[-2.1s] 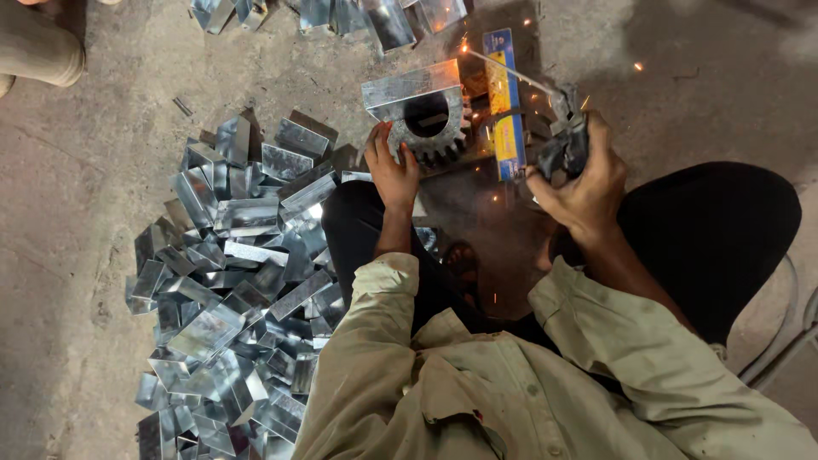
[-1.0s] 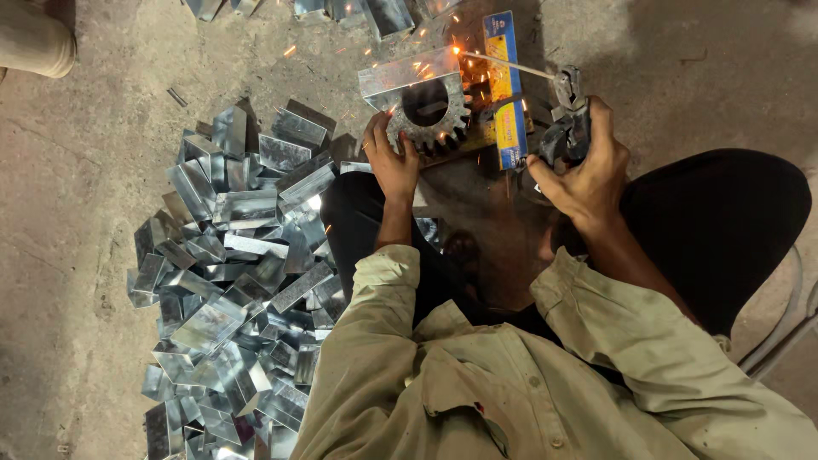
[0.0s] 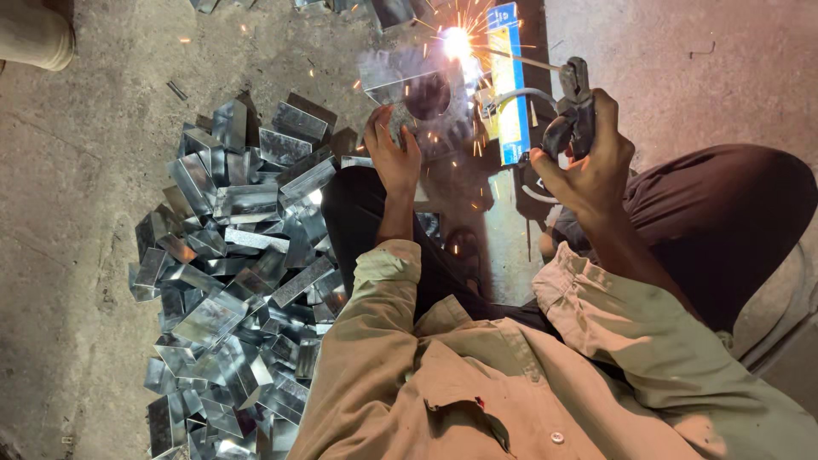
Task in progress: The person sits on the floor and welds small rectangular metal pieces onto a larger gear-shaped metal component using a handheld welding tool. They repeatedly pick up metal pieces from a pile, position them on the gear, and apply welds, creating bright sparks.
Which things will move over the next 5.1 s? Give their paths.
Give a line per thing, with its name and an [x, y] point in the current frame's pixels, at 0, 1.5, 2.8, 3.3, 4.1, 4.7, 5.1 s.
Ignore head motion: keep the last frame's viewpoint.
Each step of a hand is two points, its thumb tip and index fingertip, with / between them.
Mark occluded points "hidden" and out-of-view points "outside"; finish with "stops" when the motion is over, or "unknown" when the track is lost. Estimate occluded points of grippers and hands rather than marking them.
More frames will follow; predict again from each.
welding electrode holder with rod: [575, 111] [563, 104] [571, 101] [597, 89] [605, 90] [569, 98] [564, 101]
rectangular shiny sheet-metal box: [409, 72] [403, 47] [407, 61] [407, 61] [406, 53] [400, 80] [406, 76]
left hand: [402, 129]/[389, 106] [402, 50]/[403, 57] [410, 141]/[412, 140] [402, 124]/[405, 125] [422, 84]/[424, 63] [414, 71]/[414, 61] [407, 115]/[400, 97]
right hand: [536, 145]/[583, 94] [527, 135]/[578, 73] [536, 138]/[577, 83] [548, 123]/[601, 74] [551, 121]/[605, 77] [529, 136]/[576, 76] [528, 136]/[579, 72]

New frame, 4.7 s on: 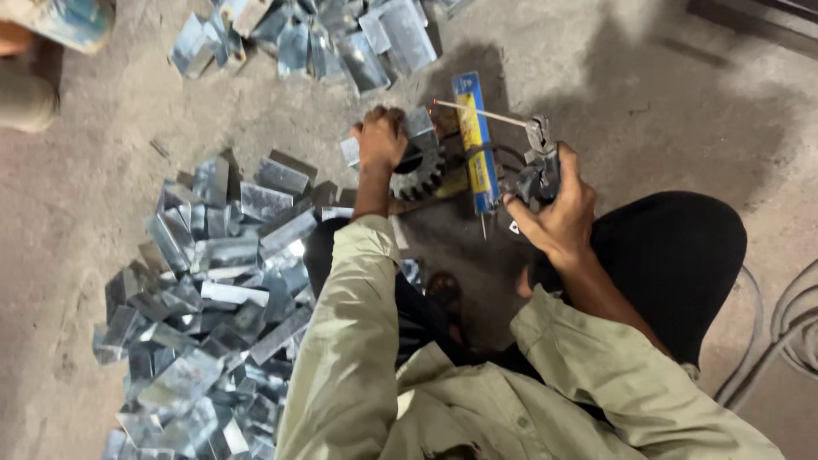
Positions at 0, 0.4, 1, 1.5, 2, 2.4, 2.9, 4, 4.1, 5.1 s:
welding electrode holder with rod: [543, 164] [539, 166] [546, 173] [543, 174] [563, 164] [555, 164] [541, 170] [539, 172] [538, 171] [551, 165]
rectangular shiny sheet-metal box: [389, 135] [396, 134] [398, 139] [398, 139] [403, 138] [400, 133] [402, 115] stops
left hand: [401, 128]/[402, 119] [395, 169]/[389, 153] [396, 187]/[396, 180] [404, 188]/[403, 181] [391, 159]/[372, 140] [408, 145]/[391, 121] [397, 115]/[392, 115] [383, 194]/[385, 195] [383, 194]/[385, 194] [388, 191]/[387, 188]
right hand: [509, 195]/[549, 146] [508, 195]/[551, 142] [511, 202]/[554, 152] [512, 203]/[551, 153] [524, 188]/[568, 149] [519, 191]/[562, 143] [512, 194]/[551, 144] [512, 199]/[551, 147] [512, 199]/[550, 147] [520, 193]/[560, 151]

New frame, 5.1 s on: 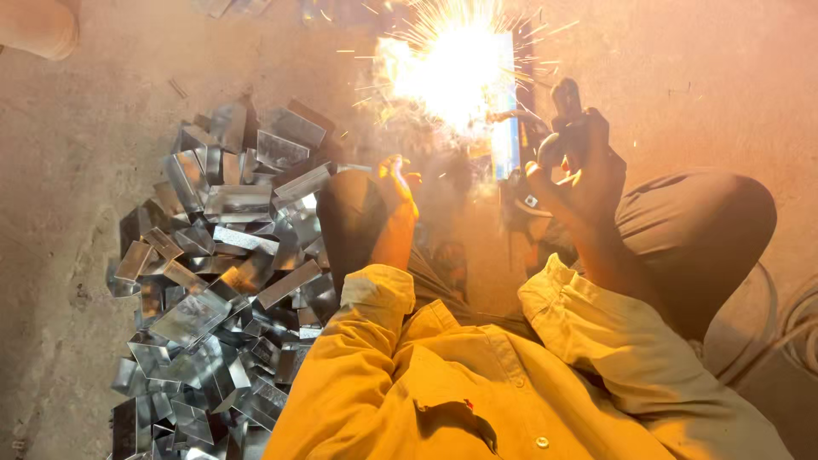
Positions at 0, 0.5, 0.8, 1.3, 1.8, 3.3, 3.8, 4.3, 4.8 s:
welding electrode holder with rod: [569, 129] [601, 128] [619, 112] [586, 136] [550, 144] [567, 123] [575, 119] [557, 130] [569, 128]
rectangular shiny sheet-metal box: hidden hidden hidden hidden [287, 359] [423, 82] stops
left hand: [398, 160]/[397, 157] [410, 56]/[394, 61] [366, 32]/[337, 6] [273, 273]/[237, 285] [311, 303]/[292, 309] [411, 121]/[419, 85] [415, 144]/[410, 123] [395, 143]/[389, 134] [400, 140]/[396, 133]
right hand: [535, 158]/[580, 113] [555, 149]/[607, 107] [574, 135]/[626, 93] [548, 165]/[590, 124] [528, 139]/[542, 124] [536, 151]/[582, 98] [537, 149]/[579, 106] [528, 161]/[571, 108] [537, 160]/[582, 109]

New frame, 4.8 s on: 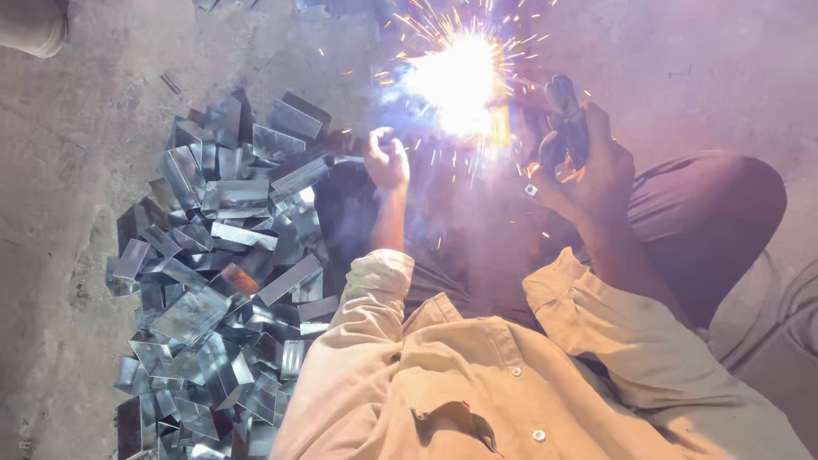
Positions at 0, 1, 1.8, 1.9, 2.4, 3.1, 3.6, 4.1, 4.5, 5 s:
welding electrode holder with rod: [567, 126] [596, 116] [562, 122] [561, 117] [556, 118] [559, 120] [564, 114] [571, 111] [559, 117] [545, 147]
rectangular shiny sheet-metal box: [411, 79] [412, 79] [416, 87] [414, 86] [414, 86] [414, 86] [410, 87] [409, 80] [414, 78] [401, 102]
left hand: [393, 140]/[388, 133] [401, 71]/[405, 59] [411, 123]/[405, 113] [419, 148]/[416, 139] [429, 152]/[431, 153] [430, 151]/[433, 149] [437, 103]/[400, 54] [421, 97]/[414, 91] [413, 81]/[392, 39] [382, 92]/[384, 85]
right hand: [535, 160]/[581, 106] [554, 143]/[607, 97] [527, 154]/[575, 97] [531, 152]/[573, 97] [524, 148]/[567, 97] [531, 150]/[568, 100] [525, 138]/[573, 93] [532, 137]/[585, 79] [526, 151]/[581, 98] [518, 178]/[576, 114]

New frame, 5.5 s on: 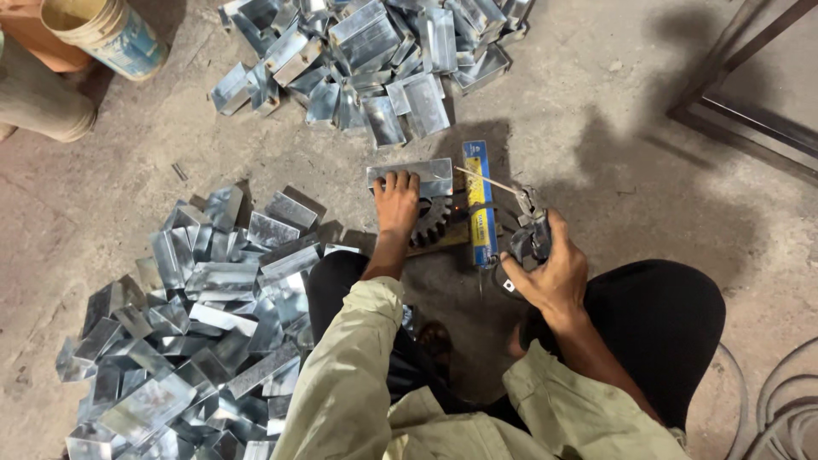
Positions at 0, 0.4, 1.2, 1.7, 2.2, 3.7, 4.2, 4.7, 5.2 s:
welding electrode holder with rod: [533, 233] [534, 241] [536, 218] [534, 214] [540, 214] [538, 217] [544, 215] [538, 214] [536, 214]
left hand: [411, 190]/[412, 175] [420, 217]/[418, 200] [445, 258]/[437, 247] [448, 253]/[438, 240] [445, 245]/[438, 239] [414, 157]/[422, 148] [420, 224]/[416, 215] [421, 228]/[420, 222] [424, 228]/[422, 224]
right hand: [506, 253]/[546, 208] [511, 252]/[548, 209] [510, 240]/[548, 195] [507, 239]/[545, 193] [510, 235]/[548, 190] [512, 239]/[552, 194] [518, 233]/[553, 199] [511, 238]/[548, 194] [513, 239]/[547, 194]

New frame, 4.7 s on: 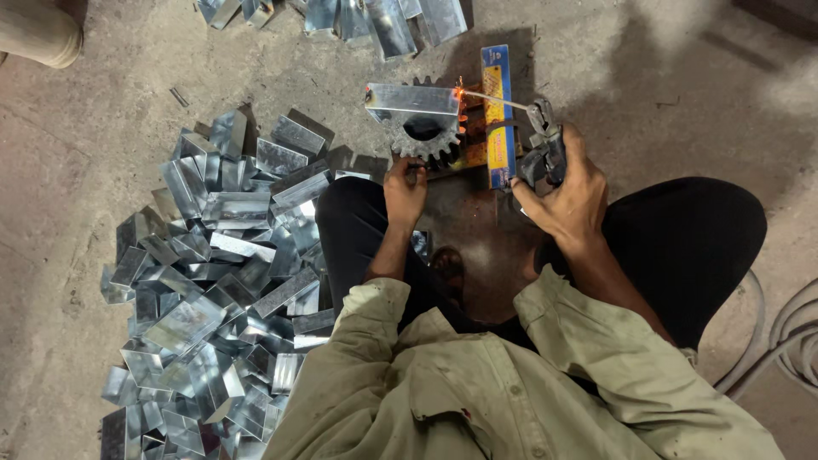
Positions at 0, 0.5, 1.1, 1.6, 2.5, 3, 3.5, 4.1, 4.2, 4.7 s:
welding electrode holder with rod: [547, 147] [545, 147] [575, 130] [583, 133] [575, 136] [570, 147] [582, 148] [593, 147] [581, 155] [578, 142]
rectangular shiny sheet-metal box: [413, 102] [413, 102] [413, 102] [421, 88] [416, 96] [424, 108] [418, 105] hidden hidden hidden
left hand: [422, 170]/[420, 163] [425, 169]/[423, 165] [435, 129]/[419, 77] [418, 111]/[415, 97] [409, 90]/[413, 84] [424, 133]/[426, 109] [404, 71]/[407, 75] [288, 162]/[268, 159] [289, 260]/[256, 266] [327, 338]/[290, 345]
right hand: [517, 176]/[560, 122] [519, 177]/[558, 122] [535, 159]/[587, 110] [543, 157]/[600, 103] [537, 162]/[590, 107] [537, 173]/[583, 119] [545, 172]/[597, 120] [548, 174]/[593, 133] [547, 178]/[589, 137] [560, 168]/[581, 142]

